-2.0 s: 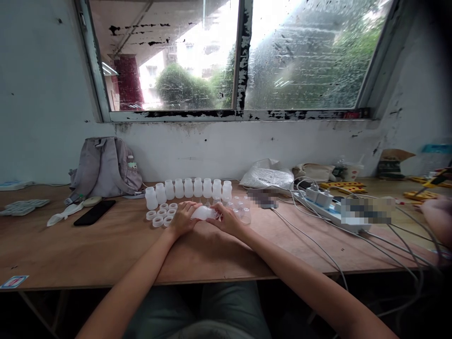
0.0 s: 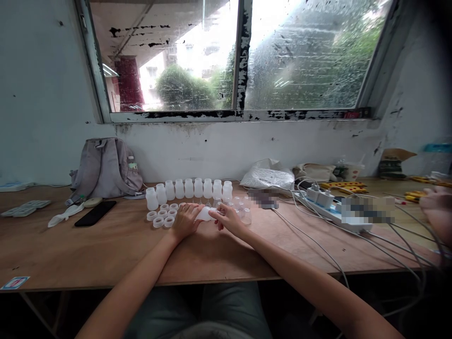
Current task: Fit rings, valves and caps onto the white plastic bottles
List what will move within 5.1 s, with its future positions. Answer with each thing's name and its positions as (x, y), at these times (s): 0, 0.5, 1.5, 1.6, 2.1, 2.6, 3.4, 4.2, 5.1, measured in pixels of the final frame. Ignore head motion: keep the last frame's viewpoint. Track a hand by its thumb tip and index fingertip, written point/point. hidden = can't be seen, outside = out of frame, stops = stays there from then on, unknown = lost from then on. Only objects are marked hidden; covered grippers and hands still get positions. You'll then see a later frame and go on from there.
white plastic bottle: (203, 214) (197, 205) (202, 213) (202, 214) (205, 216) (208, 220) (212, 222) (210, 219) (209, 219)
white screw ring with valve: (213, 214) (205, 200) (211, 208) (212, 209) (214, 211) (218, 215) (221, 219) (218, 210) (212, 206)
clear plastic cap: hidden (227, 203) (219, 203) (217, 205) (218, 208) (222, 213) (225, 217) (221, 206) (214, 200)
left hand: (203, 219)/(205, 206) (200, 212)/(195, 199) (204, 219)/(202, 207) (204, 220)/(203, 208) (205, 222)/(206, 212) (207, 226)/(210, 215) (209, 226)/(213, 216) (211, 221)/(215, 210) (213, 225)/(210, 218)
right hand: (212, 212)/(217, 216) (224, 199)/(225, 204) (223, 197)/(225, 201) (221, 199)/(223, 202) (222, 202)/(220, 206) (224, 206)/(220, 210) (226, 213)/(224, 212) (218, 209)/(218, 209) (216, 214)/(217, 195)

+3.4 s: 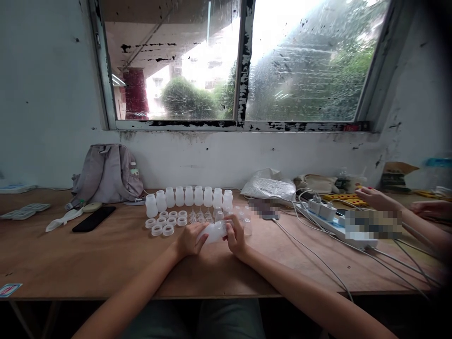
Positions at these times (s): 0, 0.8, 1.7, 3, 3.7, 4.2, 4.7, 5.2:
white plastic bottle: (211, 233) (209, 229) (208, 229) (139, 208) stops
white screw ring with valve: (220, 229) (218, 220) (212, 215) (138, 200) stops
white screw ring: (168, 230) (168, 230) (168, 230) (168, 230) (171, 230) (195, 225) (201, 231) (202, 231)
clear silicone valve: hidden hidden hidden (202, 226) (202, 226) (202, 237) stops
clear plastic cap: (224, 227) (221, 216) (214, 209) (137, 196) stops
left hand: (208, 236)/(213, 226) (210, 231)/(215, 220) (212, 235)/(209, 227) (148, 212)/(131, 200) (174, 229)/(172, 229) (197, 228)/(195, 225) (205, 239)/(204, 227) (202, 226)/(203, 230)
right hand: (226, 223)/(223, 222) (217, 219)/(217, 219) (215, 224)/(217, 204) (212, 230)/(208, 228) (209, 234)/(203, 230) (211, 229)/(204, 221) (213, 229)/(207, 222) (213, 238)/(204, 222)

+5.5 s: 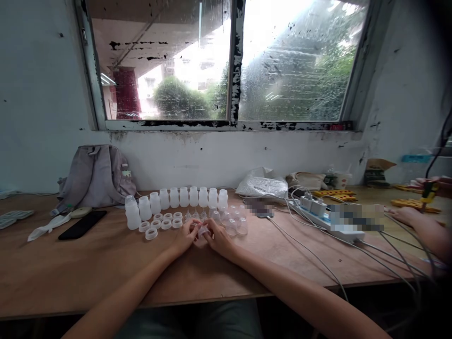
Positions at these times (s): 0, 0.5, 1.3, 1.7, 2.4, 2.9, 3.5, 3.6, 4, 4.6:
white plastic bottle: (145, 208) (145, 208) (145, 208) (143, 207) (166, 208) (197, 236) (195, 228) stops
white screw ring: (201, 232) (200, 232) (205, 225) (206, 226) (206, 224) (205, 222) (208, 217) (207, 218) stops
clear silicone valve: (201, 234) (200, 232) (205, 225) (206, 226) (206, 224) (208, 221) (210, 216) (210, 216) (210, 217) (210, 220)
left hand: (200, 225)/(201, 227) (200, 237)/(204, 230) (192, 225)/(194, 216) (155, 208)/(143, 197) (166, 208)/(165, 205) (191, 229)/(193, 226) (198, 235)/(196, 218) stops
right hand: (206, 233)/(202, 227) (207, 232)/(205, 226) (212, 230)/(203, 220) (211, 230)/(202, 224) (211, 229)/(203, 221) (204, 229)/(203, 211) (212, 219)/(209, 209) (211, 219)/(210, 211) (209, 221)/(208, 214) (211, 221)/(209, 214)

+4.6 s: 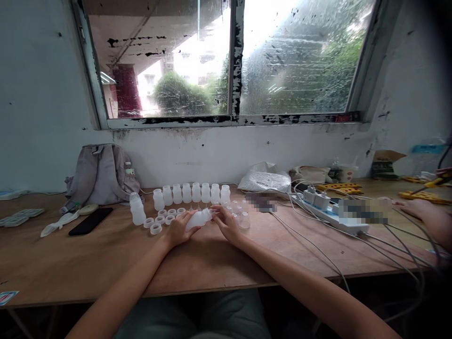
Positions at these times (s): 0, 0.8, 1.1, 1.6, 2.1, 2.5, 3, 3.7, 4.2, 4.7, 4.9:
white screw ring: (208, 215) (208, 223) (208, 224) (206, 221) (210, 223) (207, 221) (207, 222) (208, 221) (208, 221) (205, 219) (204, 217)
right hand: (213, 215)/(211, 209) (211, 216)/(214, 225) (211, 217)/(216, 227) (210, 219)/(212, 220) (211, 215)/(218, 228) (209, 221)/(208, 215) (208, 223)/(206, 218) (206, 227)/(205, 216) (207, 227)/(206, 218) (228, 209)/(230, 209) (230, 216)/(233, 215)

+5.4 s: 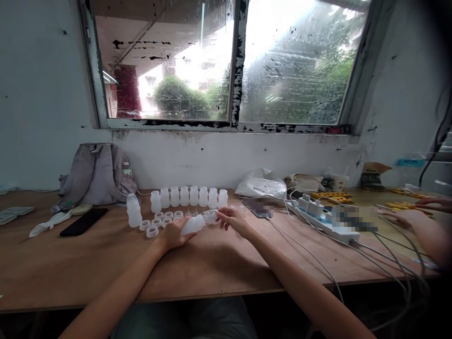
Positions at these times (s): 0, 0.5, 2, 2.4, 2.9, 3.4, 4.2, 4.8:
white plastic bottle: (193, 225) (195, 227) (190, 221) (192, 222) (154, 200) (148, 207) (148, 203) (148, 203)
white screw ring: (202, 220) (205, 222) (189, 211) (189, 212) (151, 190) (145, 198) stops
clear plastic cap: (211, 217) (210, 220) (189, 206) (190, 205) (151, 184) (144, 194) stops
left hand: (194, 234)/(192, 217) (196, 237)/(195, 220) (192, 237)/(191, 220) (190, 210)/(187, 198) (158, 185)/(150, 182) (149, 193)/(143, 191) (163, 195)/(161, 191) (184, 219)/(184, 218)
right hand: (217, 213)/(216, 217) (214, 218)/(212, 221) (208, 221)/(207, 230) (207, 222)/(206, 231) (207, 223)/(207, 232) (207, 223)/(207, 232) (204, 232)/(200, 224) (203, 236)/(200, 235)

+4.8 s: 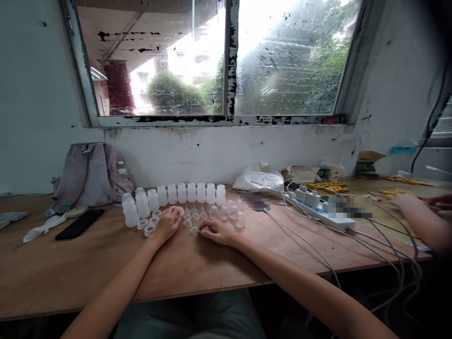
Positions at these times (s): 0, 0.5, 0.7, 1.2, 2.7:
white screw ring: (177, 218) (192, 225) (193, 228) (195, 230) (204, 210)
clear silicone valve: (194, 230) (195, 234) (195, 234) (195, 233) (204, 210)
left hand: (181, 217)/(182, 215) (195, 230)/(196, 219) (196, 234)/(197, 222) (194, 224)/(195, 226) (187, 204)/(190, 201)
right hand: (201, 232)/(198, 231) (205, 232)/(201, 220) (206, 231)/(201, 220) (206, 232)/(200, 220) (208, 210)/(203, 205)

